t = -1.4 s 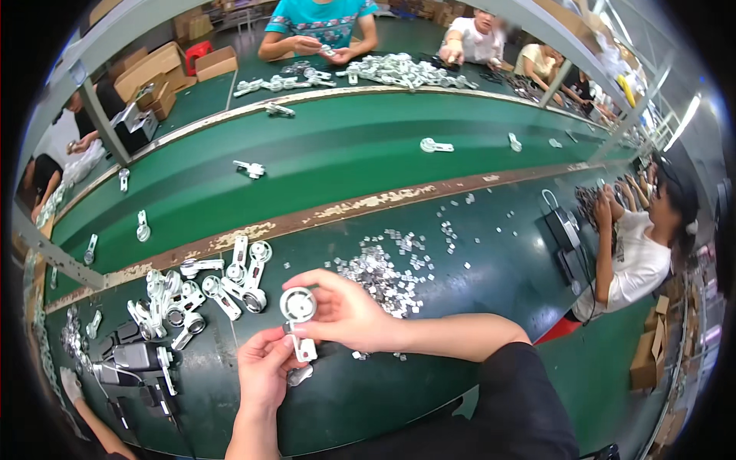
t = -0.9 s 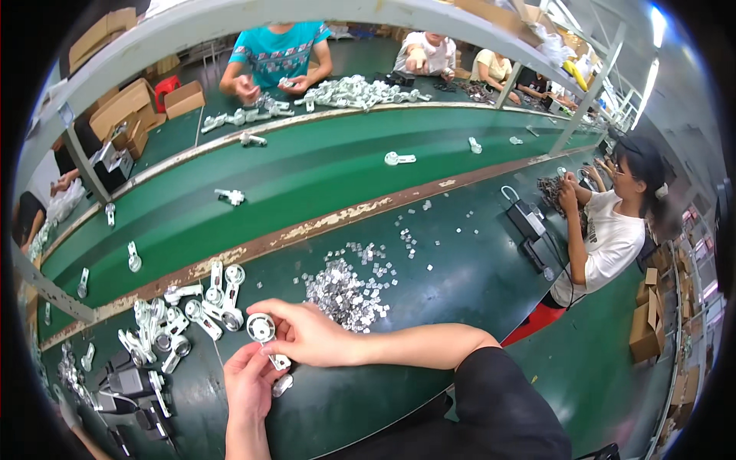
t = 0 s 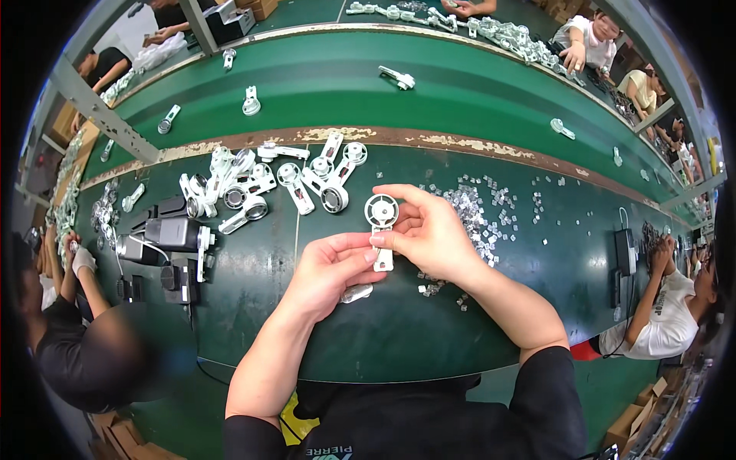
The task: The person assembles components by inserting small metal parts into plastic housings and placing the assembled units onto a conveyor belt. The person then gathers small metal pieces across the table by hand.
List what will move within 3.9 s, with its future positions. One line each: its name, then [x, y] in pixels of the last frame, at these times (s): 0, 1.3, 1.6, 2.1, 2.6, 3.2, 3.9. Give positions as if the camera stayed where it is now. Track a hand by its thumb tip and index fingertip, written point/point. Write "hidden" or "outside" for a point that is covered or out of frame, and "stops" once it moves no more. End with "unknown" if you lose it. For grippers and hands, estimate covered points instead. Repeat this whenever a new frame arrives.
white plastic fan housing: [382, 225] [473, 109] [581, 139] stops
small oblong metallic cover plate: hidden [365, 285] [380, 277] hidden hidden hidden hidden
small oblong metallic cover plate: hidden hidden hidden [367, 274] [371, 261] [377, 243] [359, 247]
left hand: [369, 249]/[380, 240] [362, 291]/[360, 273] [376, 287]/[369, 261] [355, 264]/[348, 242] [374, 264]/[363, 250] [382, 260]/[375, 229] [364, 261]/[359, 240]
right hand: [377, 239]/[375, 193] [475, 126]/[474, 98] [389, 279]/[385, 268] [557, 119]/[555, 114] [429, 288]/[429, 280] [402, 254]/[403, 244] [377, 252]/[370, 249]

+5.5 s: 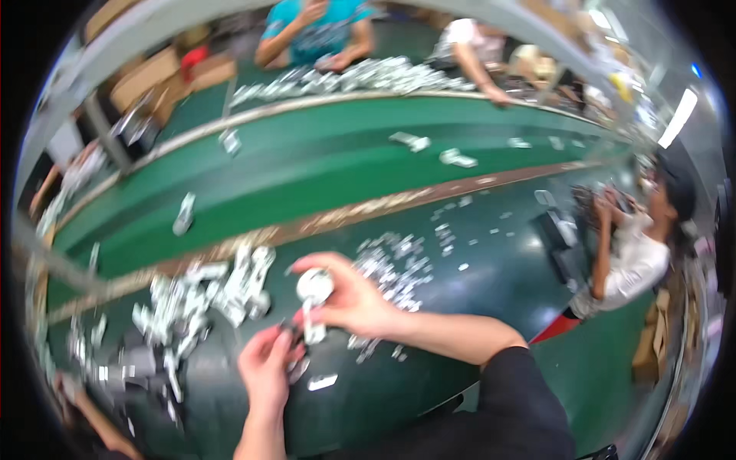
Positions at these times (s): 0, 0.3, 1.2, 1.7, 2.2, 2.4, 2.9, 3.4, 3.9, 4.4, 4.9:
white plastic fan housing: [314, 299] [306, 320] [298, 330] [384, 149] [395, 165] stops
small oblong metallic cover plate: [291, 331] [305, 321] hidden hidden hidden hidden hidden hidden hidden hidden hidden
small oblong metallic cover plate: hidden hidden hidden hidden [317, 341] [336, 245] [430, 127] hidden hidden hidden hidden
small oblong metallic cover plate: hidden hidden hidden hidden hidden hidden hidden hidden [297, 351] [280, 327] [279, 319]
left hand: [286, 332]/[285, 325] [306, 330]/[306, 321] [291, 336]/[313, 343] [325, 371]/[316, 358] [312, 346]/[309, 338] [307, 340]/[294, 315] [285, 333]/[279, 320] [299, 360]/[297, 350] [291, 360]/[286, 353] [269, 329]/[261, 328] [279, 325]/[275, 316]
right hand: [306, 304]/[300, 256] [314, 327]/[300, 286] [305, 334]/[293, 290] [369, 143]/[375, 145] [327, 344]/[311, 331] [353, 233]/[347, 234] [443, 116]/[441, 116] [351, 300]/[351, 292] [354, 305]/[356, 300] [338, 282]/[335, 276] [343, 350]/[341, 345]

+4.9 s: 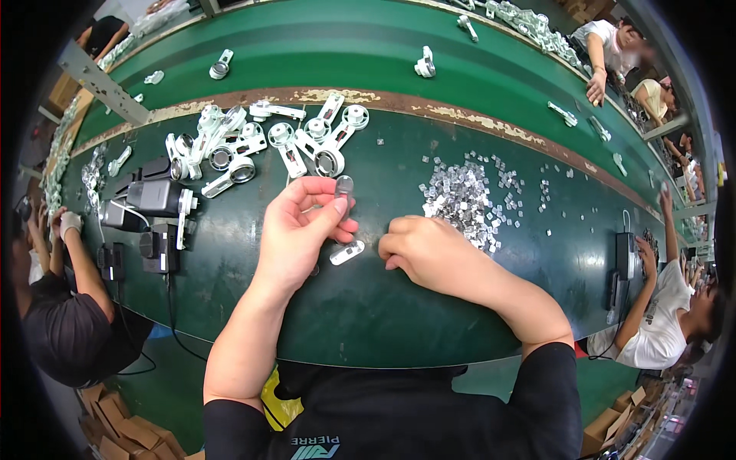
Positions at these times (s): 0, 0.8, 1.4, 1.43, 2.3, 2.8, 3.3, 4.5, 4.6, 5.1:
white plastic fan housing: [425, 62] [425, 62] [425, 62] [425, 62] [392, 150] [375, 184] [390, 185] [424, 107] [480, 60] [555, 95]
small oblong metallic cover plate: [343, 193] [379, 216] [371, 225] [373, 227] [368, 210] [369, 210] [370, 210] hidden hidden hidden
small oblong metallic cover plate: hidden hidden hidden hidden hidden hidden hidden hidden [303, 220] [310, 205]
left hand: [341, 200]/[339, 188] [374, 233]/[373, 209] [360, 241]/[358, 219] [358, 241]/[356, 221] [363, 220]/[364, 207] [360, 218]/[371, 205] [361, 229]/[376, 230] [309, 209]/[289, 183] [295, 206]/[287, 189] [302, 215]/[301, 203]
right hand: [395, 260]/[396, 253] [394, 219]/[387, 212] [377, 232]/[389, 203] [378, 235]/[389, 204] [397, 171]/[403, 117] [372, 198]/[376, 153] [381, 211]/[373, 146] [434, 112]/[446, 91] [478, 77]/[486, 58] [391, 170]/[390, 164]

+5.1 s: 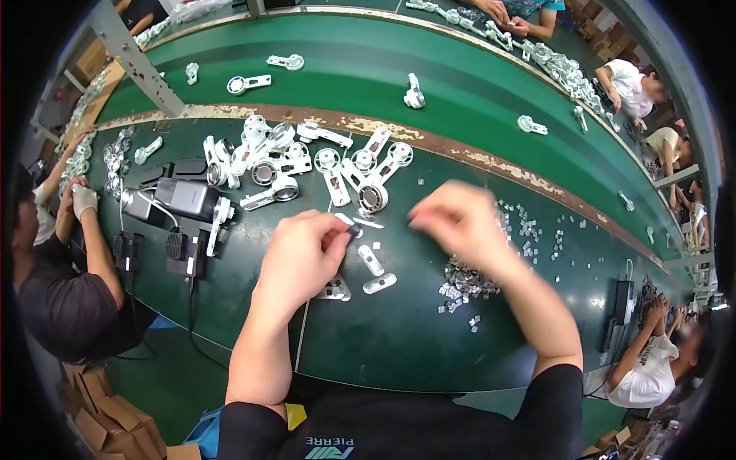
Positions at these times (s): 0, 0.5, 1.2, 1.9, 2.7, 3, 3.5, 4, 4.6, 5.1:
white plastic fan housing: [414, 92] [414, 92] [414, 92] [430, 90] [419, 231] [442, 240] [444, 197] [501, 122] [584, 172] [584, 172]
small oblong metallic cover plate: [352, 231] [355, 209] [408, 236] [383, 228] hidden hidden hidden hidden hidden hidden
small oblong metallic cover plate: [379, 283] [379, 283] [379, 283] [379, 283] [379, 283] [379, 283] [379, 283] [384, 284] [415, 263] [408, 234]
left hand: [342, 239]/[343, 227] [359, 215]/[357, 194] [397, 252]/[401, 231] [379, 230]/[380, 218] [389, 239]/[401, 233] [395, 246]/[421, 251] [392, 234]/[378, 207] [370, 288]/[373, 272] [406, 270]/[406, 257] [406, 254]/[403, 229]
right hand: [431, 209]/[431, 203] [410, 245]/[407, 240] [406, 245]/[419, 221] [435, 105]/[430, 82] [412, 232]/[416, 189] [416, 238]/[428, 180] [439, 190]/[454, 157] [499, 115]/[507, 92] [451, 305]/[448, 300] [414, 239]/[420, 226]

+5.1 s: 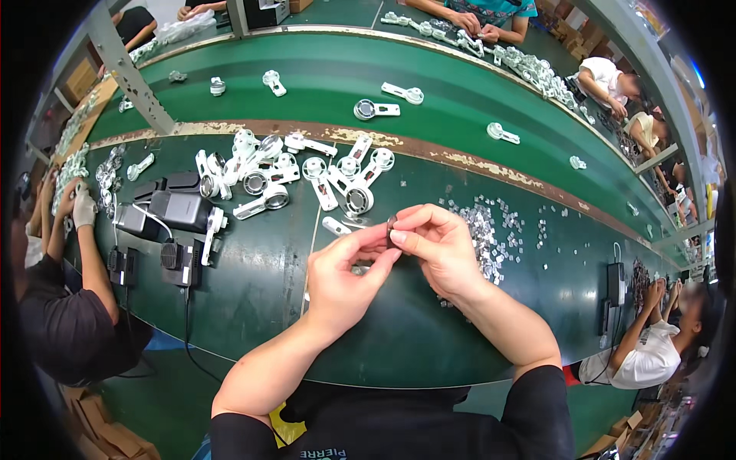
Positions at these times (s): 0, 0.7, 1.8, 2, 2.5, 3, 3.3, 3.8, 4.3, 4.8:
white plastic fan housing: [404, 93] [422, 90] [424, 229] [426, 230] [428, 235] [428, 230] [414, 239] [425, 227] [540, 130] [582, 159]
small oblong metallic cover plate: [391, 231] [362, 223] hidden hidden hidden hidden hidden hidden hidden hidden
left hand: [391, 252]/[386, 228] [361, 229]/[359, 217] [386, 256]/[395, 248] [388, 259]/[394, 247] [384, 259]/[388, 247] [385, 256]/[390, 245] [397, 261]/[399, 254] [391, 252]/[392, 245] [337, 233]/[334, 203] [345, 266]/[354, 253]
right hand: [397, 236]/[402, 223] [427, 96]/[443, 88] [401, 249]/[403, 200] [400, 250]/[401, 204] [397, 250]/[399, 203] [399, 244]/[400, 197] [413, 247]/[425, 197] [405, 238]/[412, 190] [530, 144]/[538, 125] [447, 212]/[447, 206]

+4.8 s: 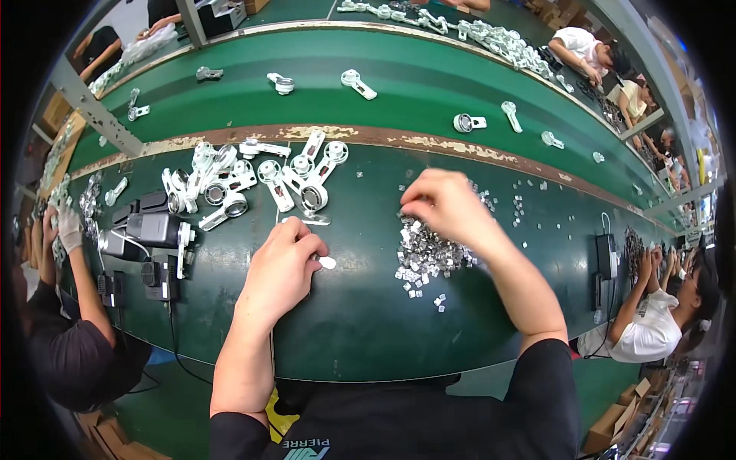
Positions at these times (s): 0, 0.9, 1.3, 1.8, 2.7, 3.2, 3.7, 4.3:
white plastic fan housing: [468, 122] [468, 122] [468, 122] [497, 129] [387, 245] [395, 240] [394, 236] [413, 242]
small oblong metallic cover plate: [324, 262] [344, 215] [362, 247] [356, 251] hidden hidden hidden hidden
left hand: [313, 262]/[319, 249] [340, 232]/[339, 211] [353, 257]/[353, 241] [348, 258]/[345, 246] [372, 262]/[379, 253] [375, 261]/[380, 248] [383, 259]/[373, 252] [390, 278]/[389, 265]
right hand: [414, 197]/[413, 191] [350, 217]/[349, 211] [375, 243]/[373, 209] [502, 136]/[500, 123] [383, 256]/[390, 211] [387, 251]/[396, 201] [385, 246]/[396, 204] [409, 254]/[418, 213]

